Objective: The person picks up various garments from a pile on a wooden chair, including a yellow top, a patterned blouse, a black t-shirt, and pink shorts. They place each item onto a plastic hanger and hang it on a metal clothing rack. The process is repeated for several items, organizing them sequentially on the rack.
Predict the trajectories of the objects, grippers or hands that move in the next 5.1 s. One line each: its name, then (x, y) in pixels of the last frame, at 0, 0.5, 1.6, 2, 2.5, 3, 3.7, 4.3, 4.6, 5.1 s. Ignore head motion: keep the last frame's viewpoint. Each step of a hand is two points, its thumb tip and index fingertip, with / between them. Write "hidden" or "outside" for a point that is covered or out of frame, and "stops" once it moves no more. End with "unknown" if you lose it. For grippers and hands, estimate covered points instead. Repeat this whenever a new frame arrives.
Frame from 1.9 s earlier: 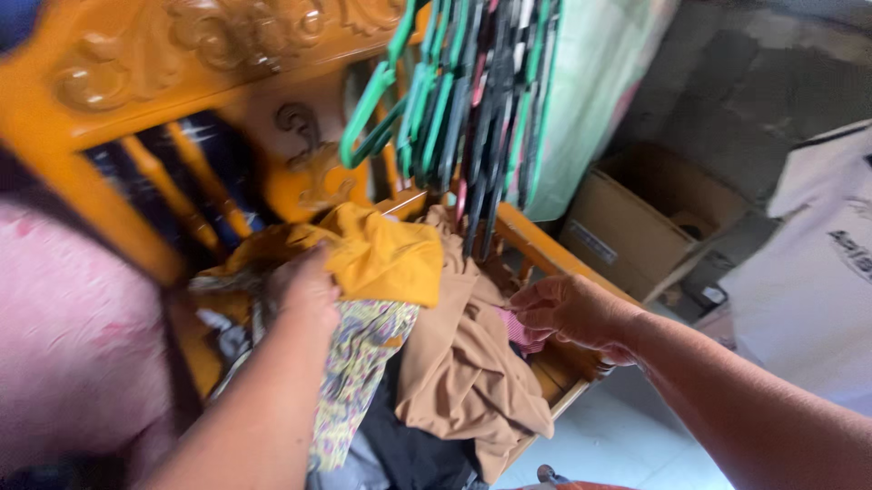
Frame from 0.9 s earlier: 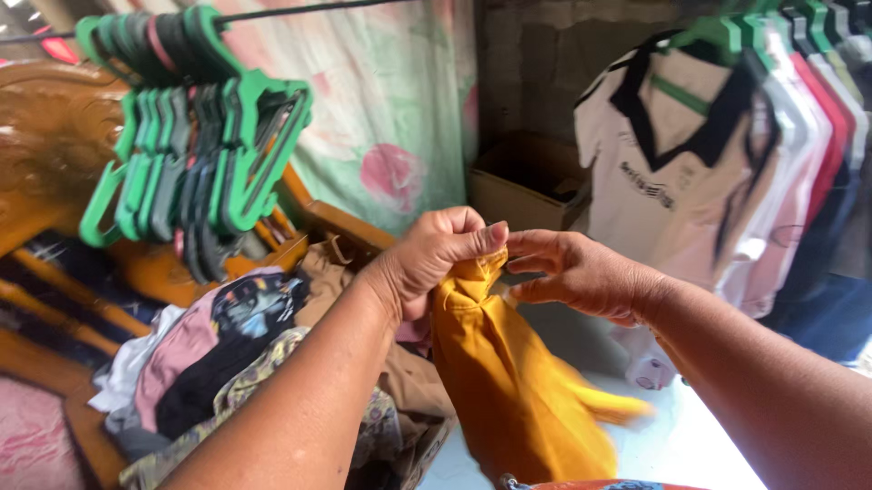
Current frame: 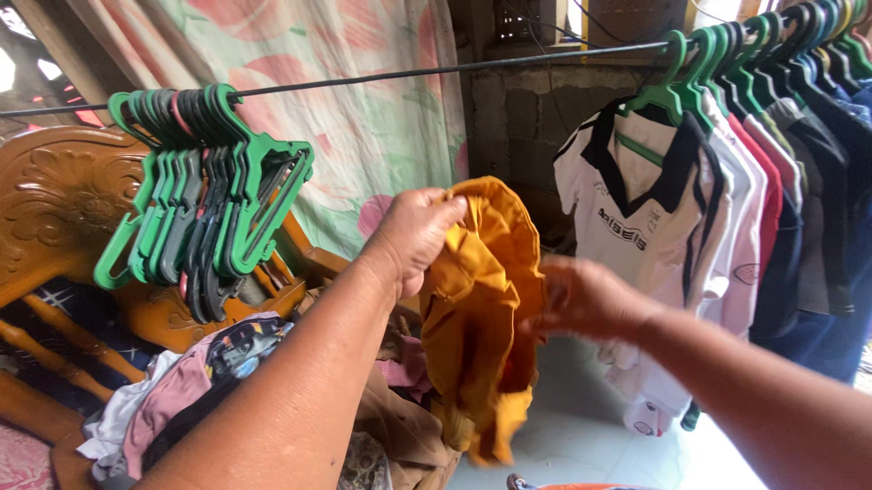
mustard yellow top: (484, 313) (492, 314) (426, 322) (377, 345) (364, 322) (376, 334) (417, 349) (500, 379) (462, 364) (417, 359)
green plastic hanger: (270, 193) (270, 193) (270, 193) (270, 193) (283, 159) (354, 158) (542, 272) (509, 266) (510, 250) (464, 229)
left hand: (466, 201)/(479, 207) (387, 261)/(388, 232) (352, 284)/(359, 249) (348, 273)/(355, 243) (330, 310)/(330, 256) (332, 286)/(345, 244) (378, 293)/(402, 249) (475, 265)/(466, 263) (451, 249)/(441, 249) (412, 233)/(401, 241)
right hand: (523, 324)/(543, 296) (536, 204)/(535, 202) (448, 221)/(448, 219) (356, 191)/(357, 186) (283, 175)/(294, 178) (371, 170)/(365, 161) (570, 278)/(566, 283) (547, 270)/(552, 245) (602, 288)/(613, 277) (485, 316)/(473, 305)

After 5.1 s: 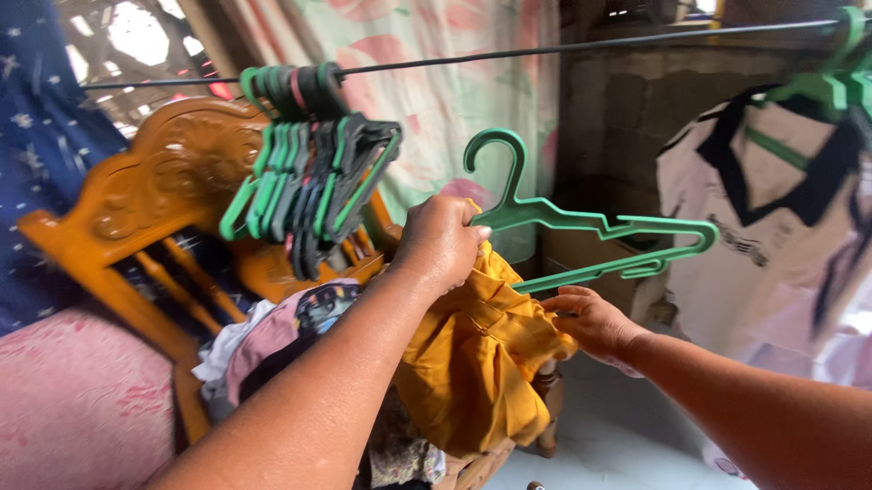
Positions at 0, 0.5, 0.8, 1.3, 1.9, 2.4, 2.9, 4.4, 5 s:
mustard yellow top: (477, 354) (455, 359) (477, 335) (491, 337) (558, 351) (573, 331) (589, 346) (523, 316) (560, 313)
green plastic hanger: (545, 231) (463, 277) (447, 293) (476, 253) (540, 239) (592, 235) (552, 232) (501, 206) (562, 202)
left hand: (489, 229)/(476, 235) (413, 271)/(404, 271) (405, 289)/(407, 280) (450, 254)/(447, 251) (420, 234)/(425, 220) (420, 262)/(420, 268) (529, 238)/(525, 221) (482, 200)/(479, 204) (461, 222)/(464, 215)
right hand: (553, 322)/(540, 308) (568, 316)/(565, 308) (594, 273)/(577, 262) (518, 241)/(513, 215) (559, 237)/(561, 220) (619, 237)/(617, 218) (576, 227)/(577, 214) (615, 241)/(610, 198) (671, 251)/(666, 224)

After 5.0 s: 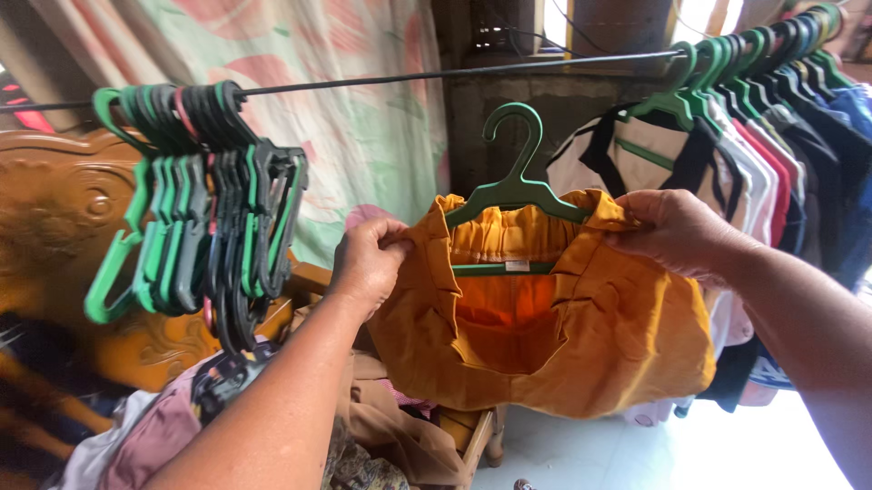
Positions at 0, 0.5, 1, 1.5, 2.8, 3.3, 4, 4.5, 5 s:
mustard yellow top: (538, 320) (552, 295) (629, 216) (645, 202) outside stops
green plastic hanger: (515, 211) (558, 172) (623, 109) (646, 107) hidden hidden (739, 103) stops
paisley patterned blouse: (354, 456) (354, 456) (354, 456) (354, 456) (296, 444) (360, 349) outside outside outside
left hand: (410, 244)/(411, 236) (450, 222)/(425, 183) (473, 212)/(467, 201) (485, 234)/(481, 229) (257, 472)/(256, 473) (404, 312)/(411, 294) (803, 361)/(719, 326) (696, 237)/(757, 252) (695, 312)/(635, 311)
right hand: (610, 245)/(598, 221) (657, 223)/(662, 203) (674, 165)/(692, 146) (656, 165)/(684, 131) (374, 373)/(364, 360) (451, 307)/(444, 312) (796, 260)/(734, 266) (829, 369)/(806, 339) (768, 243)/(742, 246)

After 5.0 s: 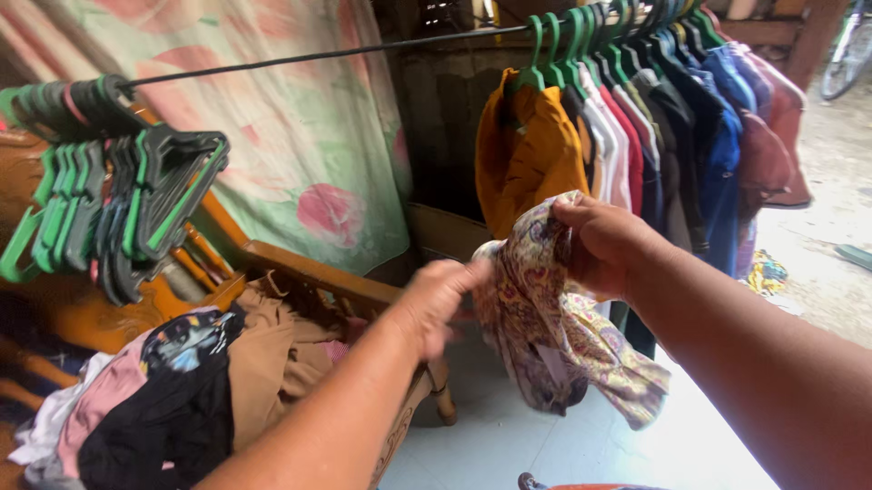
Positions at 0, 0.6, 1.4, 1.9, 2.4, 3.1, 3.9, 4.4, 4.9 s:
paisley patterned blouse: (552, 313) (526, 349) (585, 377) (543, 362) (527, 381) (541, 391) (487, 396) (379, 337) (249, 323)
left hand: (487, 261)/(476, 266) (445, 226)/(487, 235) (520, 266)/(505, 254) (436, 236)/(443, 247) (497, 275)/(477, 265) (461, 276)/(466, 290) (369, 318)/(386, 302) (290, 282)/(285, 259) (243, 286)/(246, 251)
right hand: (557, 199)/(542, 203) (559, 220)/(550, 228) (517, 247)/(506, 261) (566, 300)/(561, 308) (534, 237)/(527, 244) (534, 257)/(529, 230) (530, 289)/(529, 280) (451, 260)/(442, 250) (312, 229)/(317, 216)

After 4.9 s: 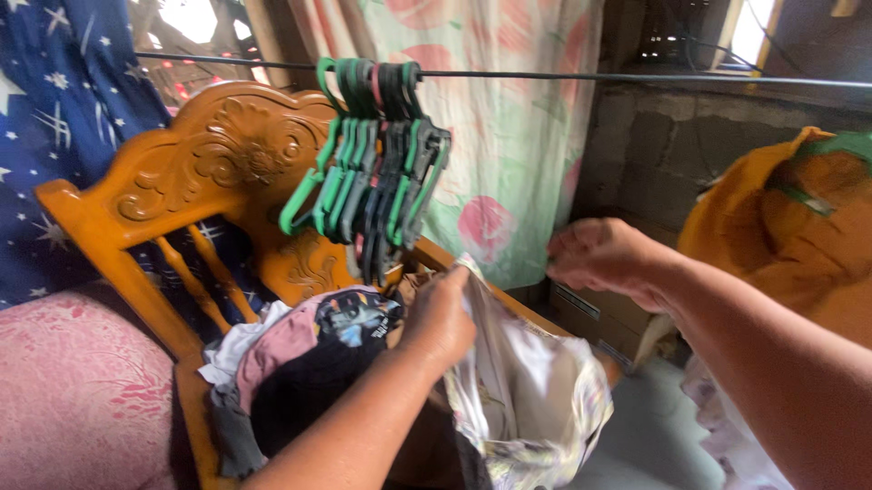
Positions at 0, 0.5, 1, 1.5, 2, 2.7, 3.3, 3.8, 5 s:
paisley patterned blouse: (525, 388) (485, 365) (475, 367) (509, 395) (562, 450) outside outside outside outside
black plastic hanger: (425, 177) (425, 166) (453, 163) (599, 178) (783, 360) (835, 368) outside (800, 404) outside
left hand: (458, 310)/(469, 272) (459, 310)/(468, 293) (456, 318)/(465, 290) (490, 309)/(492, 286) (529, 332)/(533, 297) (741, 349)/(729, 339) (776, 366)/(764, 349) (709, 375)/(696, 362) (831, 299)/(824, 324)
right hand: (551, 272)/(548, 255) (431, 171)/(439, 176) (454, 160)/(458, 163) (609, 188)/(603, 193) (850, 386)/(826, 365) outside (816, 467)/(811, 446) outside outside

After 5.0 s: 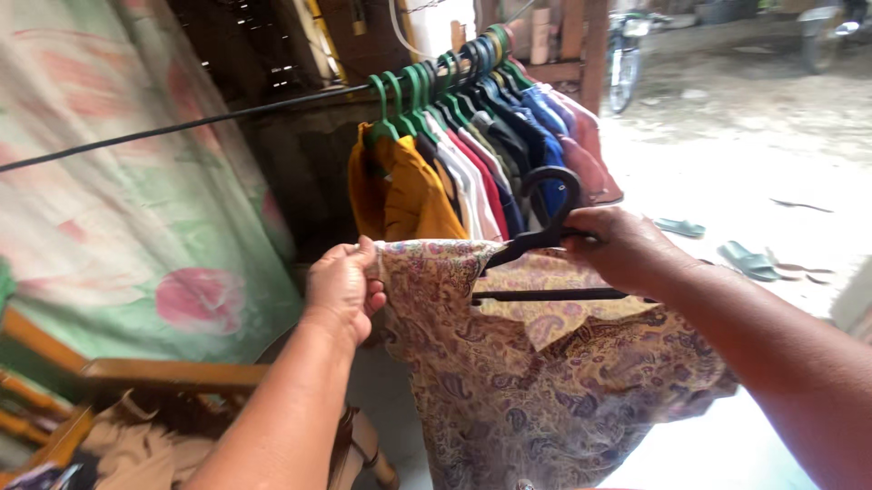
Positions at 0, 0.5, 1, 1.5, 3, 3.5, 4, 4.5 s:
paisley patterned blouse: (545, 367) (547, 357) (527, 348) (562, 375) (538, 370) (540, 365) (549, 353) (535, 358)
black plastic hanger: (552, 252) (534, 240) (507, 219) (528, 258) (502, 228) (506, 225) (549, 197) (526, 205)
left hand: (367, 237)/(371, 256) (473, 239)/(467, 222) (468, 218)/(465, 225) (488, 253)/(486, 256) (466, 226)/(467, 227) (471, 221)/(470, 221) (392, 233)/(391, 226) (364, 233)/(366, 242)
right hand: (564, 249)/(556, 236) (555, 236)/(549, 226) (689, 280)/(680, 260) (690, 236)/(685, 233) (669, 223)/(657, 196) (622, 239)/(616, 223) (641, 233)/(635, 224) (624, 235)/(618, 219)

